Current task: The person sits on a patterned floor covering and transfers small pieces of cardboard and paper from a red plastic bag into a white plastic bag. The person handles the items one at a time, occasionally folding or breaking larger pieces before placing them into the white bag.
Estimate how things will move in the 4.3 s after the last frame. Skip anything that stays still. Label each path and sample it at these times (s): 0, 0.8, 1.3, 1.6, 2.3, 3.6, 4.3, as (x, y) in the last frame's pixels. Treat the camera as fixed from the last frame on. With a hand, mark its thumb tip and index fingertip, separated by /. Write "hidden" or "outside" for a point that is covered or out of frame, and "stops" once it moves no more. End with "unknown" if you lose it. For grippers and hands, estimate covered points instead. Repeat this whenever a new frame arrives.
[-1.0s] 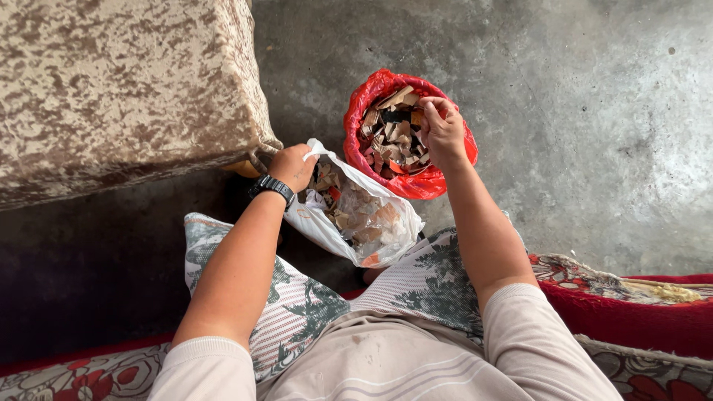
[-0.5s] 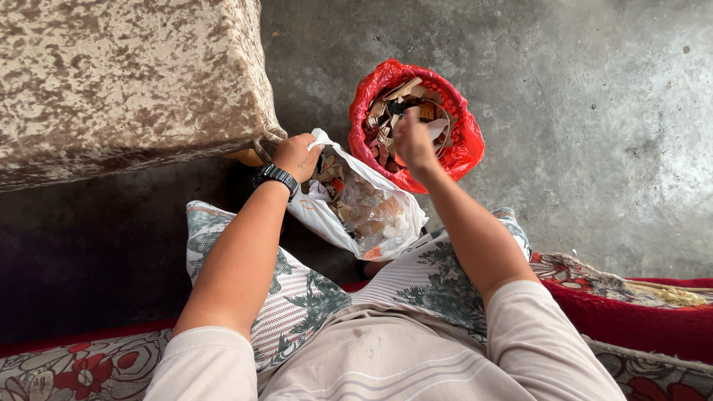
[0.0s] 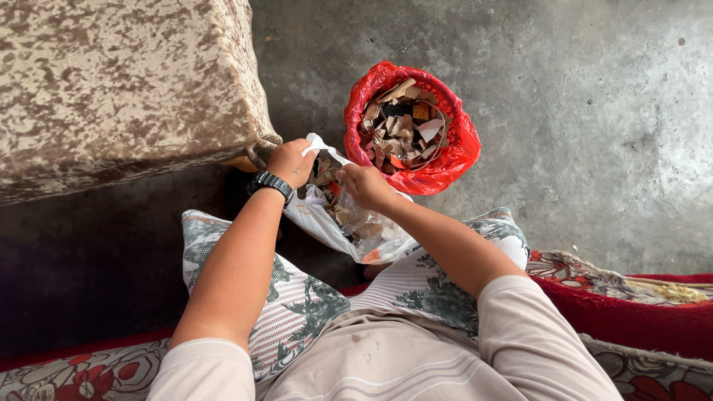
bunch of tan cardboard strips: (397, 91) (397, 91) (384, 96) (398, 113) (438, 113) (421, 106) (372, 141)
right hand: (340, 176)/(345, 181) (369, 134)/(367, 128) (391, 107)/(389, 99) (396, 145)/(398, 130) (438, 115)/(444, 118) (436, 94)/(421, 111) (387, 136)/(382, 159)

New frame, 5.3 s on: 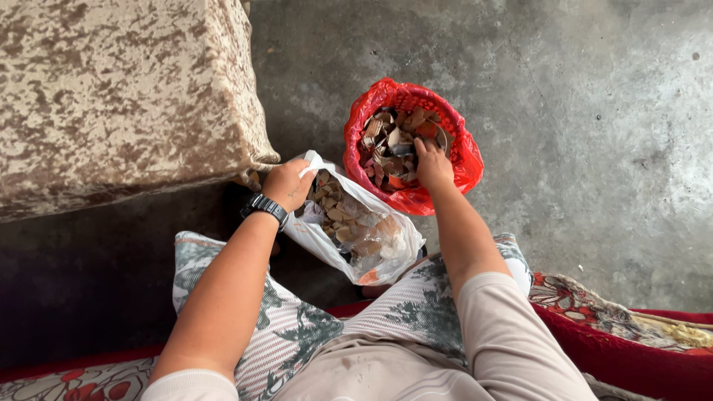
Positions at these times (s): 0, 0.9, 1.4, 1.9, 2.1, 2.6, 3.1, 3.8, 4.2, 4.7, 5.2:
white plastic bag: (354, 225) (351, 227) (352, 227) (351, 226) (350, 226) (341, 233) (340, 238) (343, 229) (351, 226) stops
yellow-orange cardboard piece: hidden (429, 127) (431, 127) (429, 119) (408, 126) hidden hidden (323, 205) stops
pale cardboard scrap: hidden hidden hidden hidden hidden hidden hidden hidden hidden (387, 166) (393, 149)
right hand: (424, 160)/(417, 137) (434, 131)/(422, 127) (411, 124)/(416, 123) (430, 126)/(429, 112) (412, 120)/(409, 122) (326, 182)/(341, 206) (316, 208)/(321, 208) (339, 169)/(343, 165) (402, 142)/(416, 133) (378, 179)/(391, 156) (393, 151)/(396, 152)

